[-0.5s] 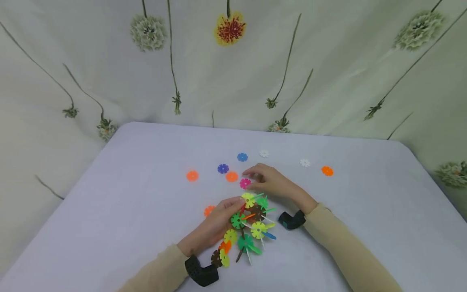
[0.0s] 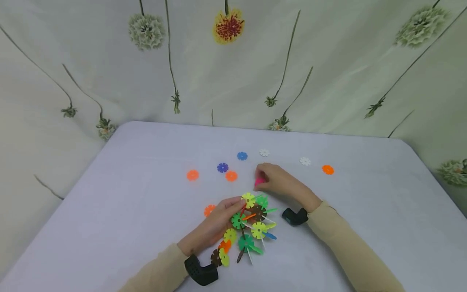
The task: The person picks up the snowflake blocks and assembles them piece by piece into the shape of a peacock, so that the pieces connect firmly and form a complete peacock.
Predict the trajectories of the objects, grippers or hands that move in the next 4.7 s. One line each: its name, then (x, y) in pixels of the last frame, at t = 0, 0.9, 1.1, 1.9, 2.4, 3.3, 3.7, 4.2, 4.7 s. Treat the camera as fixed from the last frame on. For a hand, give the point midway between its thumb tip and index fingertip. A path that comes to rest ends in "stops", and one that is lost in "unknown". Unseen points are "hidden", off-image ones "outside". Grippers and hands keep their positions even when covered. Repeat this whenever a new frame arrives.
large multicolored snowflake block assembly: (252, 223) (250, 225) (249, 221) (249, 225) (252, 216) (244, 197) (249, 196) (249, 196) (246, 187)
pink snowflake block: (260, 181) (254, 191) (252, 186) (250, 192) (253, 183) hidden hidden hidden (221, 173)
small yellow, orange and brown block chain: (225, 247) (225, 247) (225, 247) (225, 247) (225, 247) (225, 247) (227, 253) (230, 257) (250, 247)
left hand: (242, 203) (241, 203) (240, 201) (241, 204) (235, 201) (223, 197) (224, 202) (228, 204) (228, 199)
right hand: (246, 185) (246, 189) (245, 187) (243, 191) (244, 182) (237, 205) (222, 245) (230, 250) (241, 231)

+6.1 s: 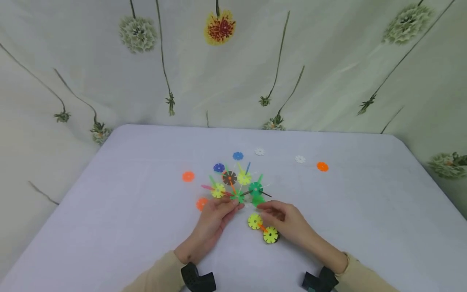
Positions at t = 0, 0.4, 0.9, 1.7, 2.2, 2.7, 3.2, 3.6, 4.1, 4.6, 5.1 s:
large multicolored snowflake block assembly: (236, 184) (237, 184) (237, 185) (239, 186) (242, 187) (240, 186) (246, 191) (247, 193) (243, 190) (255, 185) (277, 168)
pink snowflake block: (207, 187) (208, 187) (208, 188) (210, 193) (212, 193) (211, 193) (217, 198) (217, 200) (215, 197) (227, 191) (253, 168)
small yellow, orange and brown block chain: (263, 228) (259, 229) (261, 216) (265, 202) (266, 204) (266, 201) (272, 210) (271, 214) (269, 207) (281, 205) (298, 187)
left hand: (227, 201) (228, 201) (228, 201) (231, 201) (234, 204) (234, 203) (240, 207) (241, 209) (237, 206) (250, 199) (269, 183)
right hand: (250, 214) (250, 234) (259, 217) (262, 207) (261, 206) (257, 204) (251, 208) (250, 211) (253, 207) (262, 201) (278, 185)

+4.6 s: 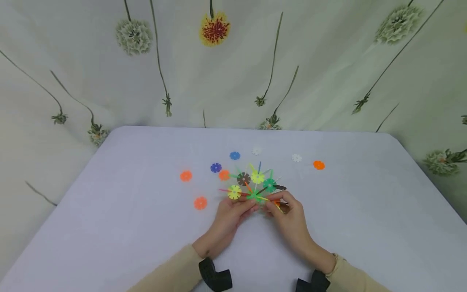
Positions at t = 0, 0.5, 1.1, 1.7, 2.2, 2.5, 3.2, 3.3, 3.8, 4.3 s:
large multicolored snowflake block assembly: (251, 184) (273, 167) (269, 166) stops
pink snowflake block: (223, 191) (249, 168) (247, 163) stops
small yellow, orange and brown block chain: (277, 204) (294, 186) (287, 179) (283, 181) stops
orange snowflake block: (319, 165) (319, 165) (319, 165) (319, 165) (318, 164) (330, 169) (253, 217) (252, 218) (251, 221) (246, 216)
orange snowflake block: (201, 203) (201, 203) (201, 203) (201, 203) (201, 203) (199, 206) (241, 218) (241, 218) (241, 221) (237, 212)
left hand: (246, 198) (265, 182) (261, 177) (237, 185) (188, 204) (187, 206) (231, 220) (231, 221) (233, 224) (229, 215)
right hand: (258, 199) (274, 184) (272, 176) (291, 175) (308, 164) (313, 170) (244, 212) (243, 214) (241, 218) (250, 198)

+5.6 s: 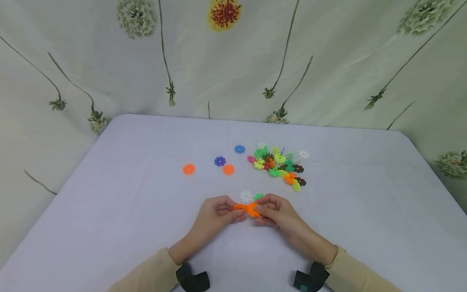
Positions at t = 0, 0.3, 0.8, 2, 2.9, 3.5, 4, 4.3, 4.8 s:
orange snowflake block: (255, 210) (252, 212) (251, 211) (246, 206) (247, 213) (249, 218) (249, 217) (249, 217) (246, 209)
orange snowflake block: (241, 208) (241, 210) (240, 209) (235, 199) (236, 214) (240, 210) (240, 211) (240, 209) (235, 202)
left hand: (232, 212) (234, 214) (234, 213) (229, 202) (235, 212) (238, 215) (238, 215) (236, 212) (232, 206)
right hand: (247, 207) (245, 208) (244, 207) (250, 199) (246, 198) (245, 201) (246, 199) (241, 201) (234, 204)

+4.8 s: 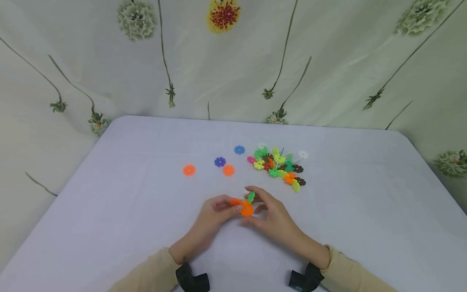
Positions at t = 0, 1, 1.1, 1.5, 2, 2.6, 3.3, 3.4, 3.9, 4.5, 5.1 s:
orange snowflake block: (247, 209) (248, 212) (245, 209) (241, 208) (244, 211) (247, 211) (252, 208) (253, 208) (259, 200) (259, 201) (258, 205)
orange snowflake block: (236, 202) (237, 204) (235, 199) (236, 200) (242, 202) (243, 205) (248, 203) (249, 203) (263, 195) hidden hidden
green snowflake block: (251, 197) (251, 200) (250, 199) (247, 209) (249, 213) (252, 218) (255, 216) (255, 217) (265, 206) (266, 206) (266, 210)
dark blue snowflake block: (220, 162) (220, 162) (220, 162) (220, 162) (220, 162) (220, 162) (220, 161) (220, 161) (227, 178) (244, 198) (247, 202)
left hand: (232, 206) (233, 207) (231, 204) (227, 195) (229, 199) (229, 194) (210, 159) (210, 160) (217, 179) (234, 200) (237, 202)
right hand: (234, 204) (235, 207) (236, 206) (237, 209) (234, 208) (231, 205) (236, 204) (238, 204) (243, 201) (243, 204) (245, 209)

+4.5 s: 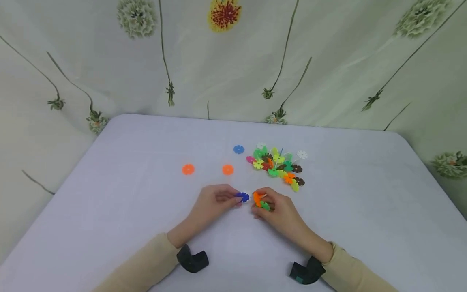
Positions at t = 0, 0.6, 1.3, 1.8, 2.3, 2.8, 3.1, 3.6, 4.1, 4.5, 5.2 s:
orange snowflake block: hidden hidden hidden hidden (259, 194) (260, 192) (260, 190) (261, 187) (263, 186) (264, 185) (256, 189)
green snowflake block: (265, 206) (265, 210) (262, 208) (262, 211) (261, 206) (262, 210) (265, 200) (271, 197) (268, 198) (266, 199) (263, 203)
dark blue snowflake block: (243, 197) (246, 201) (244, 201) (245, 203) (241, 197) (249, 196) (258, 185) (267, 182) (261, 188) (261, 190) (259, 193)
left hand: (233, 199) (236, 202) (233, 203) (235, 205) (232, 200) (238, 195) (233, 183) (238, 198) stops
right hand: (243, 203) (244, 209) (243, 204) (241, 206) (240, 200) (242, 195) (248, 186) (256, 180) (254, 185) (253, 186) (249, 192)

